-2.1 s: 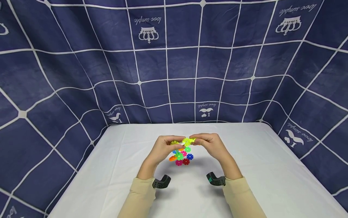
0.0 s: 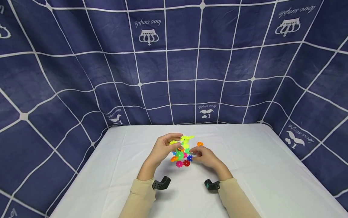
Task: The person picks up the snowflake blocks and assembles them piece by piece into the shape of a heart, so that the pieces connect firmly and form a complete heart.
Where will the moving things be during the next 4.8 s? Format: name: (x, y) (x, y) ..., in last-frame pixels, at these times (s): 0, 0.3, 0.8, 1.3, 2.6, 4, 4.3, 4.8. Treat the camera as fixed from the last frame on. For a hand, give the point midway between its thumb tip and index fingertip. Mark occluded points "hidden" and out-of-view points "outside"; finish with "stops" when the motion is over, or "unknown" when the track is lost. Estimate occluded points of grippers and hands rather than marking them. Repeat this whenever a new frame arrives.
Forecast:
dark blue snowflake block: (190, 158) (190, 158) (191, 158) (192, 157) (195, 137) (191, 138) stops
right hand: (189, 158) (189, 160) (189, 160) (191, 159) (195, 136) (188, 138) stops

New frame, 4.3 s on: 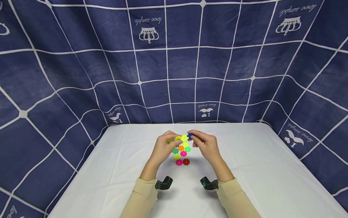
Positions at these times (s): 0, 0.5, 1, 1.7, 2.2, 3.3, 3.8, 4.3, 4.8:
right hand: (188, 136) (187, 136) (187, 137) (187, 137) (186, 137) (191, 133) (186, 150) (184, 164) (185, 165)

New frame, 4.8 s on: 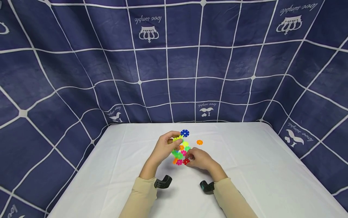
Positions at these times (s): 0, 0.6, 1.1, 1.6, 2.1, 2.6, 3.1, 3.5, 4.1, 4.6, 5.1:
multicolored chain of snowflake blocks: (176, 142) (175, 143) (174, 143) (175, 145) (176, 147) (178, 148) (177, 149) (178, 149) (177, 148) stops
dark blue snowflake block: (185, 133) (183, 133) (181, 133) (183, 135) (186, 137) (187, 140) (188, 142) (187, 141) (185, 139) stops
red snowflake block: (186, 162) (187, 162) (190, 154) (194, 139) (196, 136) (195, 138) (194, 140) (194, 139) (192, 136) stops
left hand: (180, 139) (180, 138) (178, 137) (180, 136) (183, 140) (185, 143) (186, 145) (186, 145) (183, 142) stops
right hand: (185, 164) (185, 165) (186, 155) (191, 140) (192, 137) (191, 139) (190, 140) (189, 140) (190, 140) (198, 142) (198, 145)

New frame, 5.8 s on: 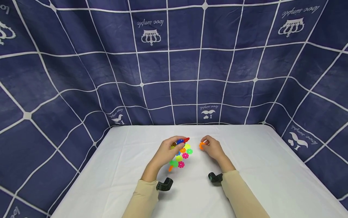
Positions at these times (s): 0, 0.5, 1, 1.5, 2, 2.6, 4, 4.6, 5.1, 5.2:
orange snowflake block: (202, 145) (199, 133) (194, 137) (191, 139) (189, 139) stops
right hand: (201, 145) (197, 134) (193, 137) (189, 140) (187, 141) (186, 141) (189, 153) (189, 154) (190, 153) (191, 151)

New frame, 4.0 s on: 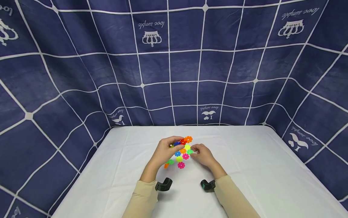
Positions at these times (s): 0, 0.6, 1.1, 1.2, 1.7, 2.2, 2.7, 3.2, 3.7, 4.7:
light green snowflake block: (190, 152) (190, 152) (190, 153) (191, 151) (196, 138) (195, 135) (195, 137) (194, 138) (194, 137) (197, 138)
right hand: (189, 154) (189, 155) (191, 153) (192, 151) (197, 138) (194, 135) (193, 138) (191, 137) (191, 137) (189, 140)

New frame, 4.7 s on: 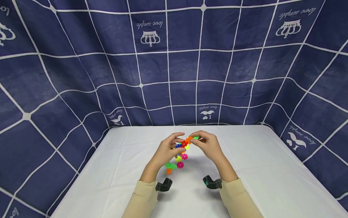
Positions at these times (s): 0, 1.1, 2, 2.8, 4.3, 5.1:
multicolored chain of snowflake blocks: (175, 150) (181, 136) (183, 139) (189, 147) (195, 139) (198, 142)
dark blue snowflake block: (179, 147) (193, 132) (195, 140) (200, 156) (197, 152) (203, 157)
red snowflake block: (184, 144) (199, 131) (200, 142) (203, 160) (198, 158) (205, 162)
orange snowflake block: (189, 140) (205, 129) (204, 143) (206, 163) (198, 162) (206, 167)
light green snowflake block: (196, 138) (212, 130) (208, 146) (209, 167) (198, 168) (207, 173)
left hand: (184, 143) (174, 142) (175, 141) (182, 146) (177, 137) (180, 138)
right hand: (188, 140) (206, 129) (200, 148) (186, 148) (189, 136) (186, 142)

